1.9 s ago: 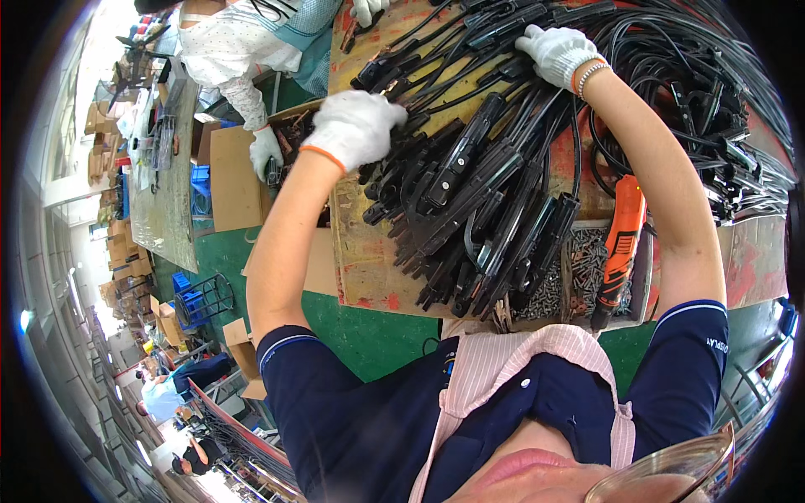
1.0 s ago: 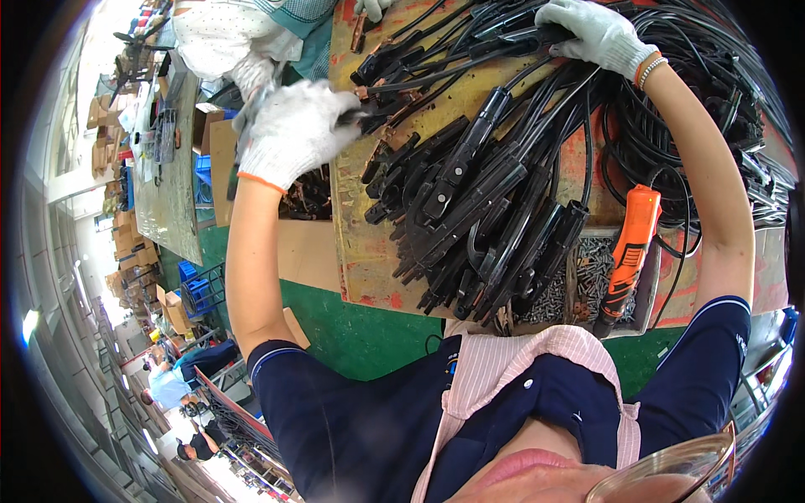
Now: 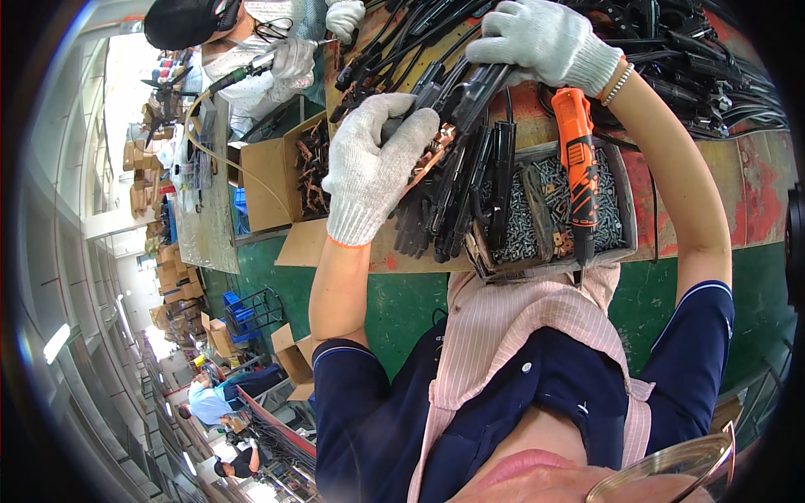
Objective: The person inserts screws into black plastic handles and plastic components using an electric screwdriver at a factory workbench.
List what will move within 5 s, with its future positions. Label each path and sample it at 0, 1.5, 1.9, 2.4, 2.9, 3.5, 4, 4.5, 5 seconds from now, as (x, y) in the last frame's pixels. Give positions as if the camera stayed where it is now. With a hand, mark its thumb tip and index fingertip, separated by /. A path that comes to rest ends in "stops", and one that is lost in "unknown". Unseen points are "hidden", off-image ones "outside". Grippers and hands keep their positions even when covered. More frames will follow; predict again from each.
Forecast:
orange electric screwdriver: (579, 163) (579, 163) (586, 182) (640, 240) (624, 243) (681, 251) (656, 227) (655, 239) (654, 251)
black plastic electrode holder handle: (478, 98) (530, 157) (511, 190) (484, 186) (483, 186) (520, 196) (510, 194) (529, 197) (534, 194)
left hand: (431, 119)/(416, 106) (555, 210)/(537, 156) (521, 228)/(523, 234) (476, 212)/(511, 190) (485, 218)/(509, 190) (490, 200)/(540, 207) (460, 188)/(530, 199) (488, 196)/(545, 205) (495, 194)/(549, 208)
right hand: (510, 70)/(483, 53) (532, 79)/(556, 55) (580, 153)/(613, 120) (663, 229)/(652, 213) (594, 222)/(611, 187) (725, 239)/(724, 213) (683, 209)/(680, 196) (701, 222)/(703, 200) (696, 242)/(713, 221)

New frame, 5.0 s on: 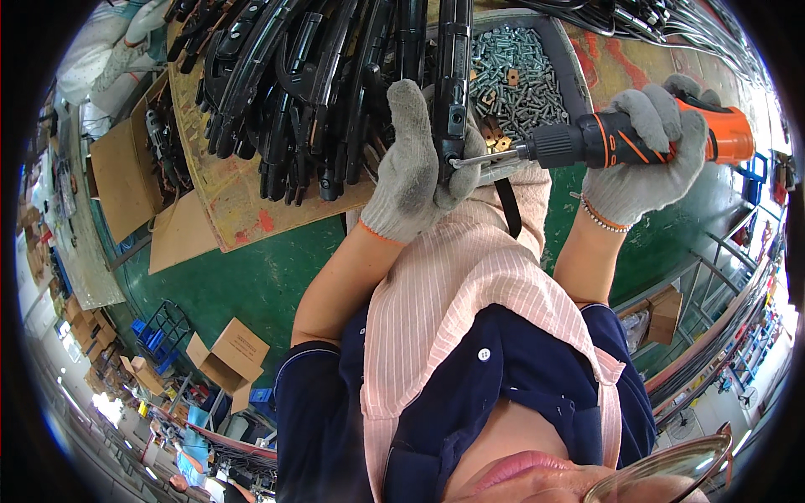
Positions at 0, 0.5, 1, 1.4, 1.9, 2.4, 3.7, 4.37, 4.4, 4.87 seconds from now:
orange electric screwdriver: (648, 136) (671, 200) (668, 187) (680, 199) (667, 197) (660, 92) (693, 149) (678, 149) (679, 149) (686, 148)
left hand: (398, 83)/(471, 102) (416, 83)/(474, 119) (415, 82)/(474, 117) (429, 81)/(478, 128) (433, 96)/(475, 134) (496, 139)/(458, 111) (508, 138)/(456, 96) (509, 142)/(456, 100) (510, 143)/(457, 100) (509, 140)/(450, 98)
right hand: (695, 128)/(706, 108) (707, 216)/(752, 178) (709, 188)/(746, 157) (682, 193)/(752, 151) (672, 203)/(743, 161) (663, 70)/(684, 47) (731, 151)/(752, 124) (711, 143)/(743, 125) (711, 142)/(743, 123) (712, 143)/(757, 125)

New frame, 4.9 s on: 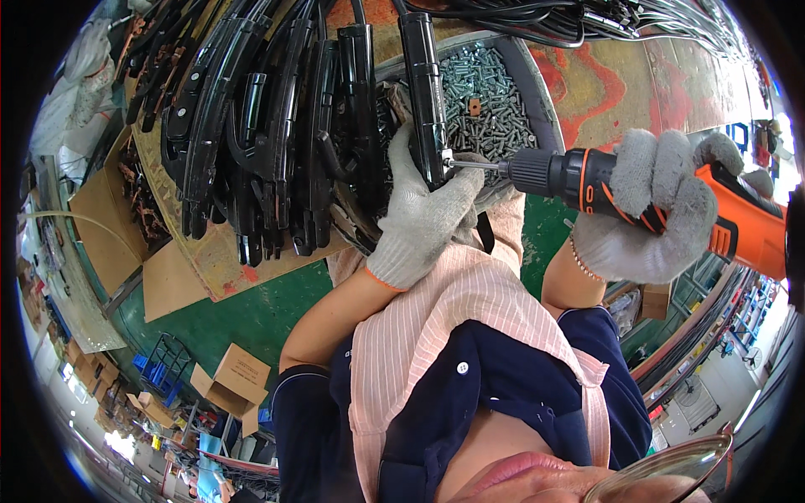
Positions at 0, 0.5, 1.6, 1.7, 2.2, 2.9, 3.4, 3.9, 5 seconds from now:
orange electric screwdriver: (660, 199) (648, 188) (483, 65) (485, 69) (485, 69) (485, 69) (485, 69) (485, 69) (504, 91)
black plastic electrode holder handle: (425, 98) (438, 99) (319, 97) stops
black plastic electrode holder handle: hidden hidden hidden hidden outside (174, 33) (245, 22) (452, 97) (321, 113)
left hand: (477, 171)/(415, 127) (480, 171)/(427, 128) (134, 150)/(124, 118) (138, 137)/(129, 110) (153, 72)/(136, 86) (103, 93)/(96, 73) (157, 36)/(209, 17) (433, 69)/(397, 26) (304, 163)/(361, 112)
right hand: (690, 198)/(747, 173) (662, 168)/(729, 135) (482, 59)/outside (481, 45)/outside outside (243, 8)/(180, 3) (296, 41)/(229, 6) outside (507, 80)/(523, 29)

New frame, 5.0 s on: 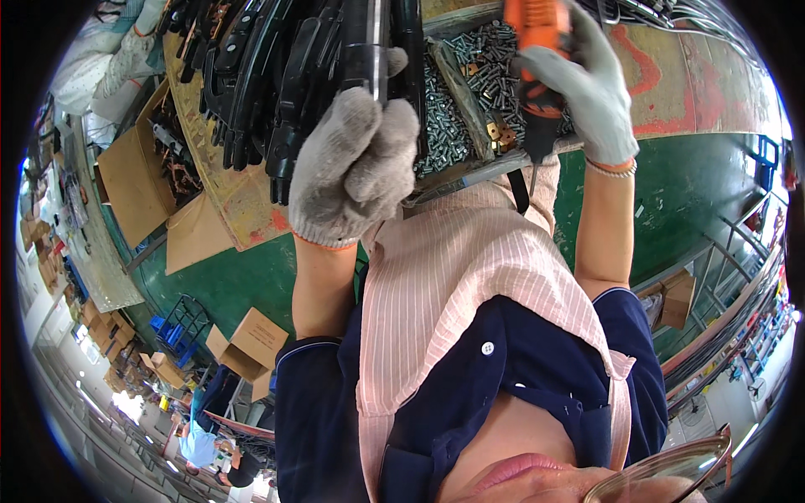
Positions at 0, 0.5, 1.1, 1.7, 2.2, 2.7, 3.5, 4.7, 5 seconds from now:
orange electric screwdriver: (541, 57) (613, 97) (600, 99) (634, 105) (623, 81) (644, 96) (734, 212) (738, 193) (696, 184)
black plastic electrode holder handle: (365, 57) (370, 75) (377, 75) (387, 64) (402, 57) (410, 52) (454, 50) (448, 52) (453, 58)
left hand: (345, 98)/(403, 61) (390, 108)/(414, 72) (400, 112)/(416, 80) (420, 106)/(425, 83) (431, 104)/(437, 75) (417, 92)/(438, 85) (399, 50)/(518, 117) (486, 111)/(502, 113) (428, 83)/(490, 123)
right hand: (544, 45)/(558, 3) (633, 88)/(615, 33) (589, 106)/(581, 30) (642, 93)/(630, 92) (630, 58)/(623, 33) (663, 73)/(654, 37) (759, 281)/(792, 243) unknown

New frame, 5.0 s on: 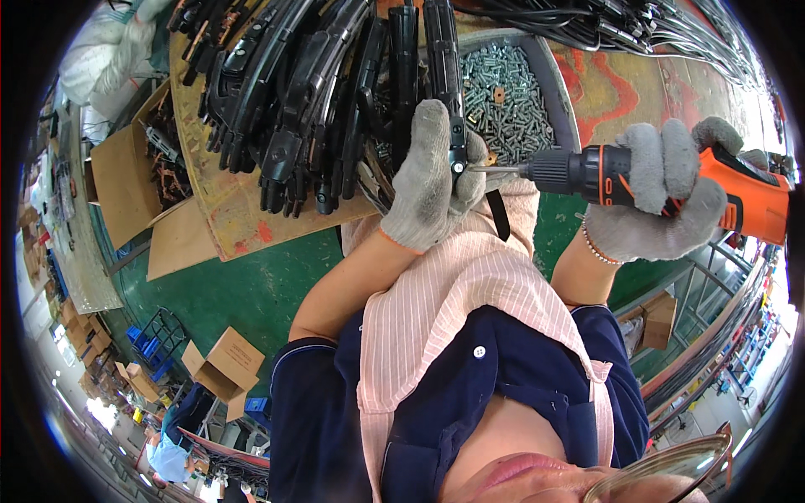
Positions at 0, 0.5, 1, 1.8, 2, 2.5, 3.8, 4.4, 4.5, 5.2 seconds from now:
orange electric screwdriver: (667, 182) (650, 198) (645, 205) (662, 96) (661, 98) (672, 105) (635, 114) (624, 110) (638, 121) (640, 132)
black plastic electrode holder handle: (445, 82) (452, 91) (453, 82) (436, 91) (435, 93) (437, 88) (451, 80) (449, 83) (452, 81) (474, 85)
left hand: (420, 103)/(476, 144) (432, 109)/(480, 140) (449, 113)/(453, 113) (476, 155)/(452, 131) (476, 165)/(435, 128) (482, 156)/(459, 132) (493, 151)/(464, 111) (493, 158)/(464, 117) (494, 151)/(469, 116) (507, 151)/(464, 109)
right hand: (709, 200)/(730, 147) (685, 215)/(723, 168) (654, 191)/(708, 150) (658, 80)/(683, 63) (656, 87)/(678, 65) (681, 98)/(675, 96) (677, 100)/(670, 79) (658, 98)/(655, 77) (671, 108)/(676, 85) (656, 155)/(737, 80)

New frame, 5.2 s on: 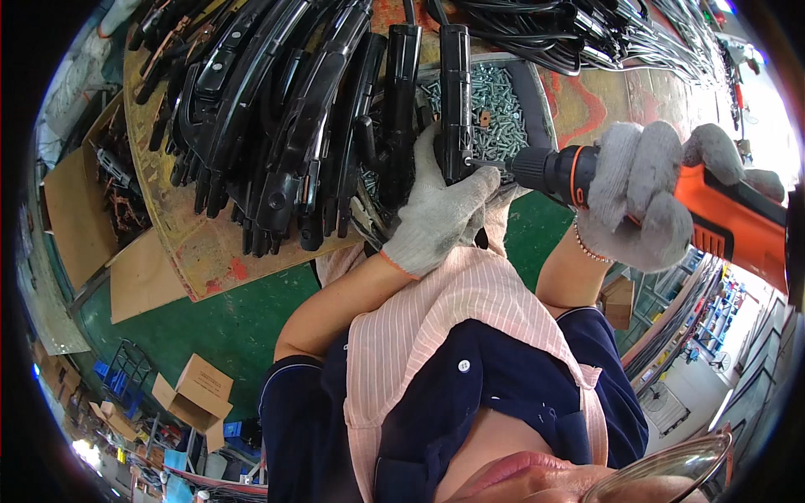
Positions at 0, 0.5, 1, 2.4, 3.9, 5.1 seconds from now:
orange electric screwdriver: (660, 199) (654, 182) (678, 130) (493, 93) stops
black plastic electrode holder handle: (455, 103) (451, 102) (389, 37) hidden hidden hidden
black plastic electrode holder handle: hidden hidden hidden outside outside (469, 6)
left hand: (490, 171)/(442, 126) (487, 172)/(443, 130) (411, 168)/(355, 93) (189, 26)/(181, 27) outside (475, 46)/(432, 4)
right hand: (660, 205)/(732, 146) (648, 178)/(711, 113) (672, 123)/(665, 103) outside outside outside

